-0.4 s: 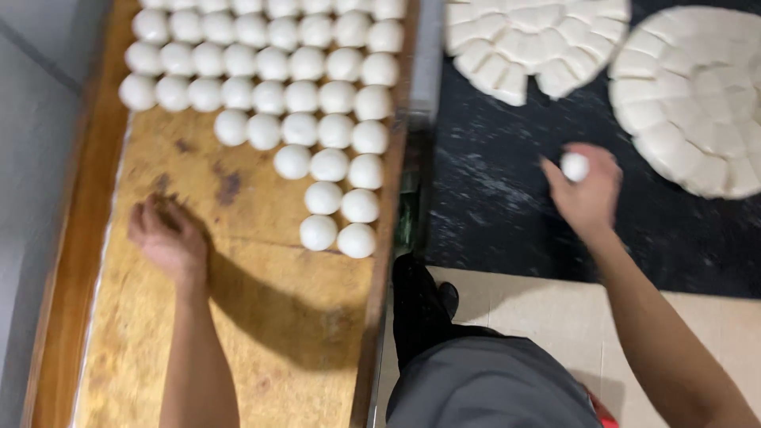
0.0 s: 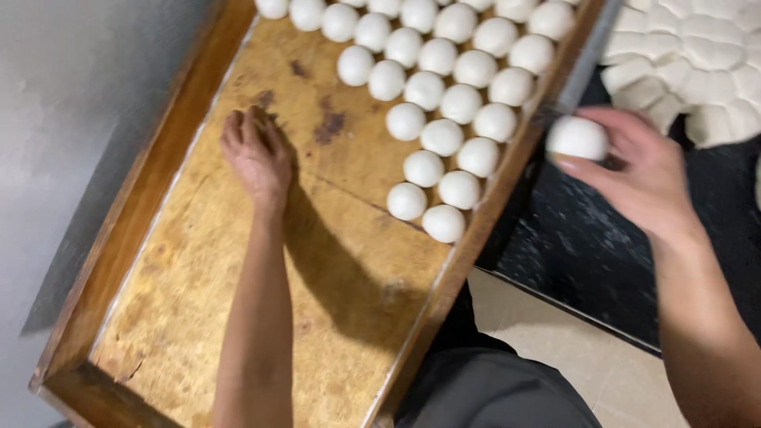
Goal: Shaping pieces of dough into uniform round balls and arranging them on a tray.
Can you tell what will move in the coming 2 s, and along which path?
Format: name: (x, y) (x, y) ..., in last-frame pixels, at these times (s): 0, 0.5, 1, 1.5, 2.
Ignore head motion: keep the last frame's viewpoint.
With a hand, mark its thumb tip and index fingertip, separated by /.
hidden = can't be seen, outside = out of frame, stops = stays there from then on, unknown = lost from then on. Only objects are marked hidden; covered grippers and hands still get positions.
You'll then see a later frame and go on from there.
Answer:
round white dough ball: (578, 140) (370, 115) stops
cut white dough piece: (710, 125) (710, 125) (697, 126) (690, 206) (652, 233)
right hand: (562, 161)/(575, 115) (385, 119)/(361, 52) (678, 116)/(680, 131) (691, 208)/(733, 176) (646, 216)/(663, 223)

